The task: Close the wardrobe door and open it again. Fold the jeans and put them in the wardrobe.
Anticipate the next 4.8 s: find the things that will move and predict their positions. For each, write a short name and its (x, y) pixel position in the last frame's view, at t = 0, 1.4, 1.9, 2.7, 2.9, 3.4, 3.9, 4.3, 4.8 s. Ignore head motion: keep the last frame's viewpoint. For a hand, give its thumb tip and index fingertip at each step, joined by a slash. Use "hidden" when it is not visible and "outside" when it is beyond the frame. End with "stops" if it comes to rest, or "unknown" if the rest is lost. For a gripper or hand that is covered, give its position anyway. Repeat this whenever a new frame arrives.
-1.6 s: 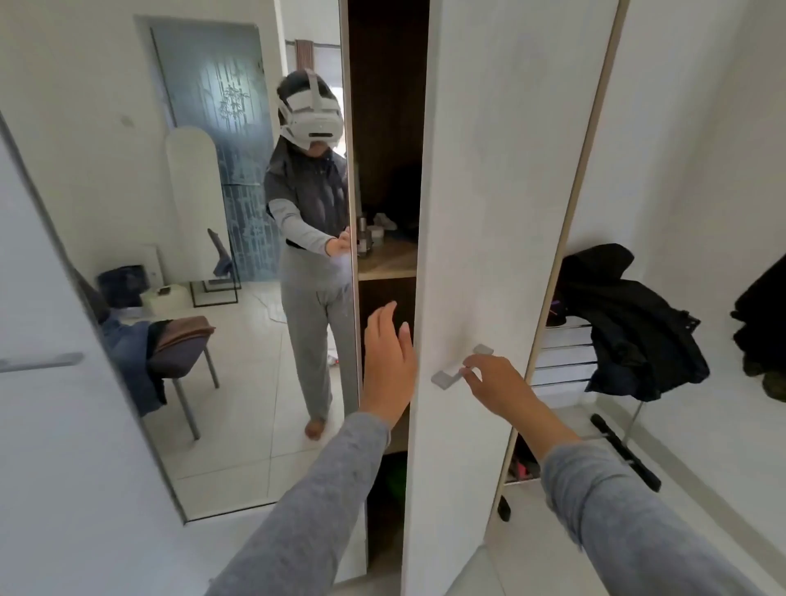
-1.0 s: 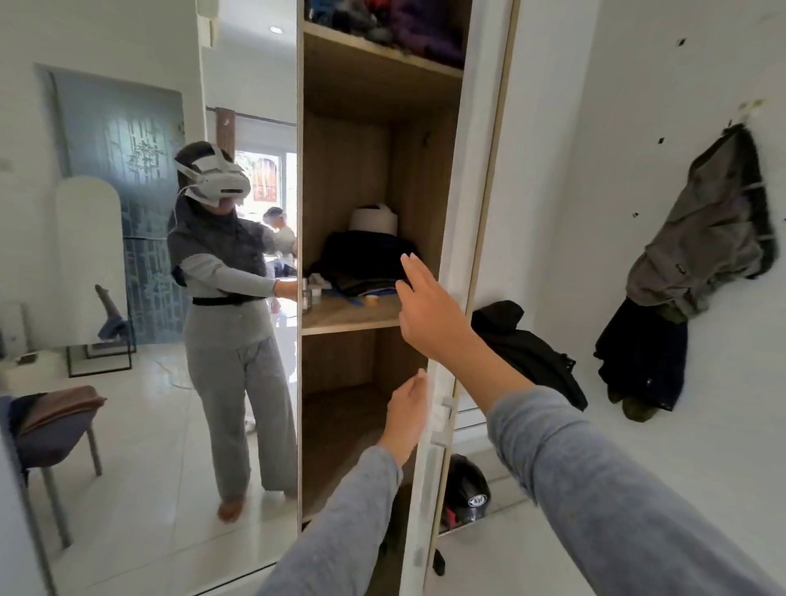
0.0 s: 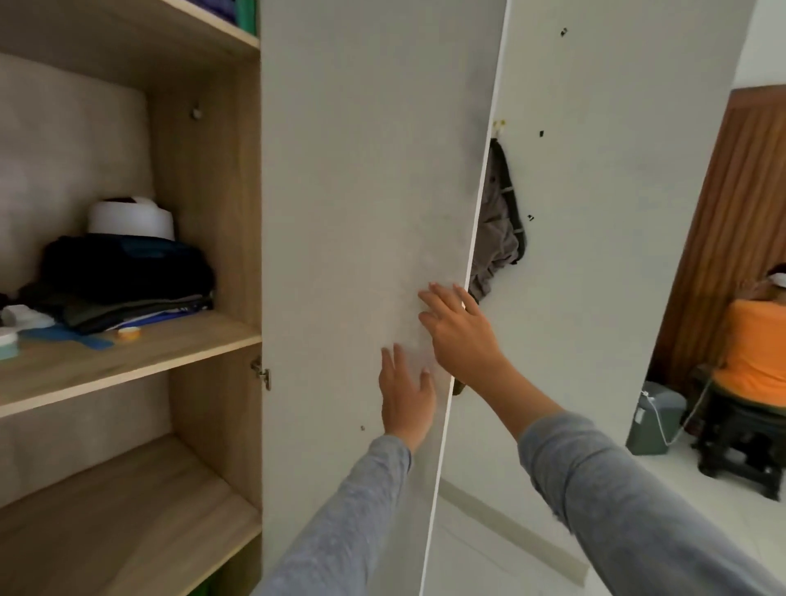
white wardrobe door: (366, 295) (394, 282) (280, 320) hidden hidden hidden hidden hidden hidden
left hand: (425, 364)/(396, 340) (289, 337)/(277, 303) outside unknown
right hand: (446, 338)/(434, 330) (348, 356)/(347, 318) outside unknown

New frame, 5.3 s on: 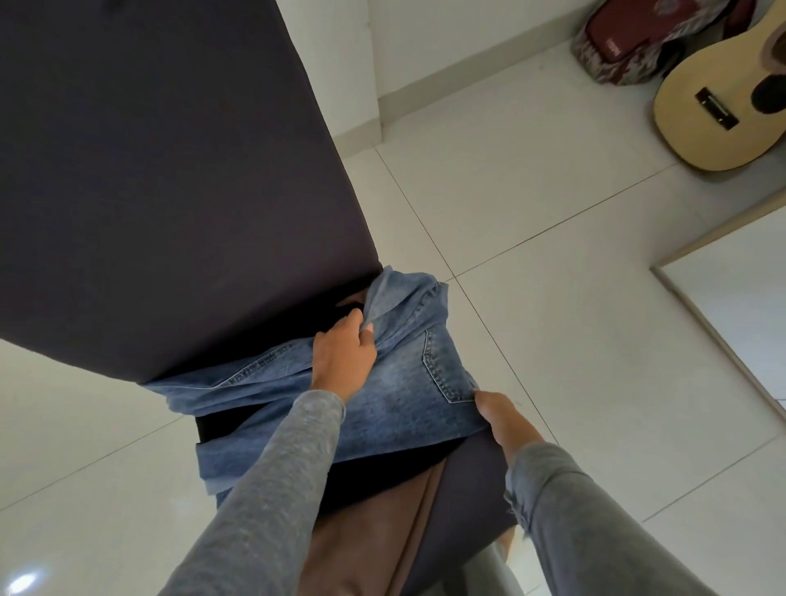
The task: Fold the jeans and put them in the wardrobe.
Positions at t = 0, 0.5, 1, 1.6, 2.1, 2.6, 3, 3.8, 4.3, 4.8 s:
blue denim jeans: (368, 387) (360, 376) (209, 419) hidden hidden hidden hidden hidden hidden hidden
left hand: (365, 322)/(360, 338) (337, 308)/(321, 327) (113, 354)/(151, 366) unknown
right hand: (474, 390)/(480, 404) (504, 361)/(496, 346) (321, 256)/(333, 265) unknown

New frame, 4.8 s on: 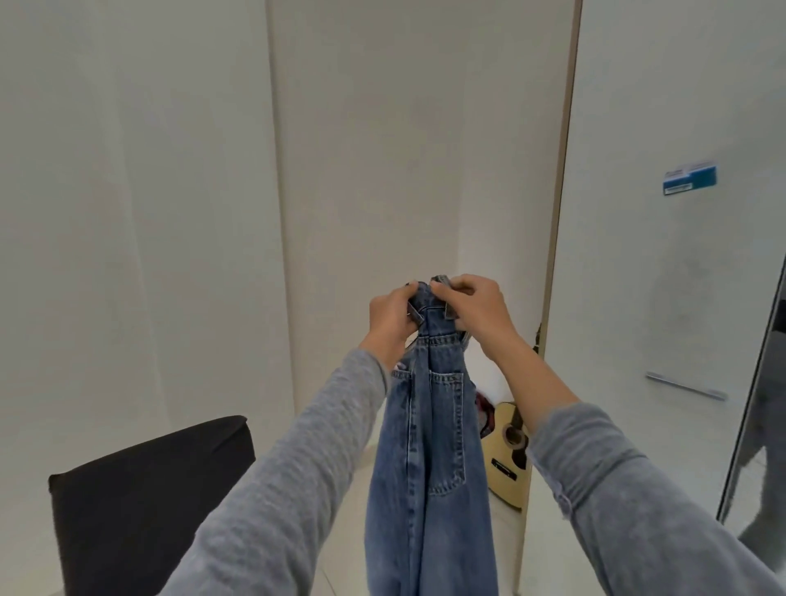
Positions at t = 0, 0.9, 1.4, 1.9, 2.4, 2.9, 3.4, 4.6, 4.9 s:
blue denim jeans: (430, 455) (402, 436) (383, 390) (404, 392) (399, 416) (383, 462) (346, 464) (291, 497) (322, 463)
left hand: (416, 288)/(422, 292) (373, 270)/(383, 276) (330, 193)/(344, 219) (363, 230)/(363, 236) (373, 273)/(373, 287) (340, 371)/(347, 380) (320, 321)/(319, 322) (232, 340)/(237, 348) (251, 379)/(260, 383)
right hand: (429, 280)/(435, 296) (438, 276)/(455, 262) (410, 253)/(430, 244) (446, 217)/(458, 260) (427, 273)/(430, 289) (415, 288)/(422, 301) (406, 344)/(402, 353) (362, 354)/(357, 360) (369, 341)/(363, 348)

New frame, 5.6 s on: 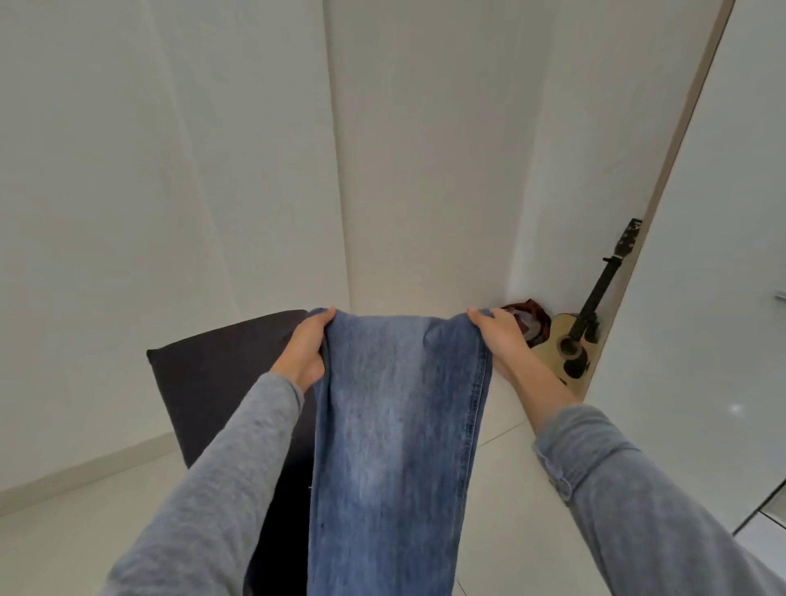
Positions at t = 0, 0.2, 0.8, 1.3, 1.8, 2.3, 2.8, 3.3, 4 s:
blue denim jeans: (393, 449) (391, 433) (365, 437) (380, 454) (397, 429) (386, 424) (403, 401) (434, 427) (376, 404)
left hand: (340, 309)/(350, 319) (323, 303)/(333, 310) (296, 306)/(307, 312) (341, 318)/(337, 322) (332, 344)/(338, 346) (344, 304)/(351, 303) (351, 287)/(371, 305) (379, 287)/(389, 291) (325, 289)/(308, 302)
right hand: (466, 307)/(466, 322) (447, 313)/(452, 322) (450, 308)/(446, 311) (435, 326)/(431, 335) (428, 302)/(425, 303) (447, 295)/(439, 301) (458, 270)/(443, 278) (486, 253)/(477, 265) (432, 288)/(466, 266)

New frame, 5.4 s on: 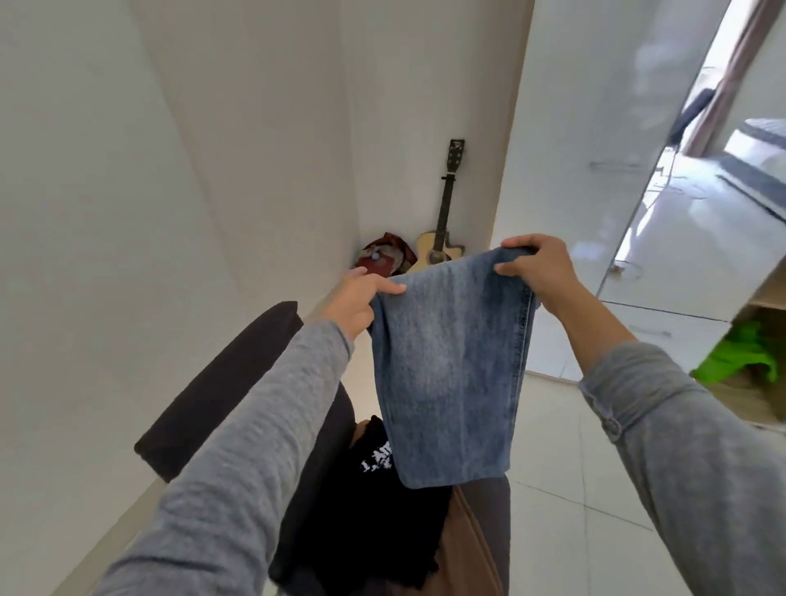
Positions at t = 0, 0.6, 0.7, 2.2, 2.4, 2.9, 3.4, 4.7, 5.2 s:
blue denim jeans: (448, 369) (396, 455) (394, 458) (397, 487) (395, 500) (419, 445) (432, 451) (427, 460) (425, 461)
left hand: (409, 290)/(384, 276) (378, 352)/(369, 336) (374, 358)/(357, 341) (340, 548)/(341, 551) (321, 594)/(331, 593) (399, 417)/(403, 414) (415, 401)/(416, 397) (417, 465)/(409, 447) (402, 477)/(403, 466)
right hand: (495, 268)/(500, 247) (468, 337)/(484, 324) (464, 347)/(477, 339) (429, 568)/(430, 560) (413, 590)/outside (475, 445)/(471, 439) (476, 427)/(475, 416) (442, 469)/(458, 465) (443, 491)/(450, 485)

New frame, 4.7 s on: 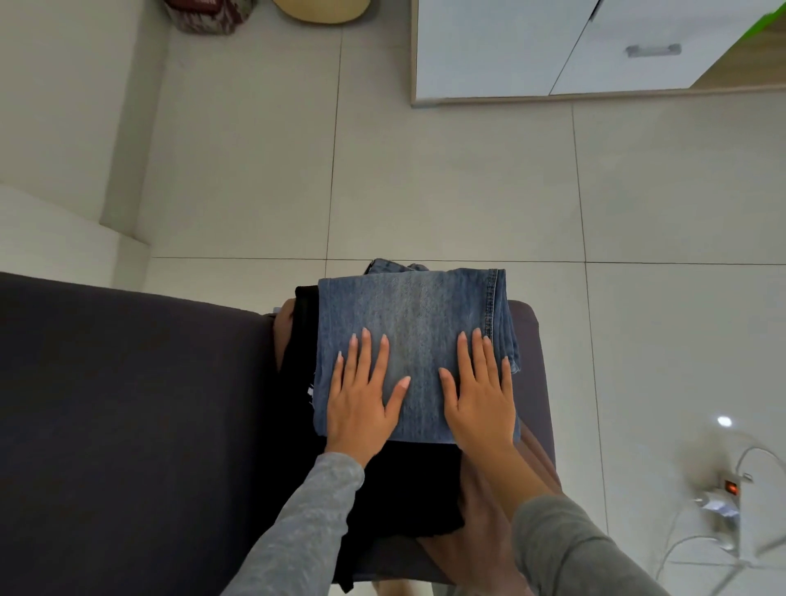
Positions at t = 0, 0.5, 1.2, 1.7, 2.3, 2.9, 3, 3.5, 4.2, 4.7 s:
left hand: (403, 375)/(379, 337) (384, 410)/(379, 379) (326, 381)/(326, 401) (353, 346)/(342, 357) (342, 354)/(327, 342) unknown
right hand: (447, 366)/(467, 337) (456, 396)/(461, 374) (504, 393)/(492, 404) (470, 337)/(485, 348) (508, 347)/(525, 347) unknown

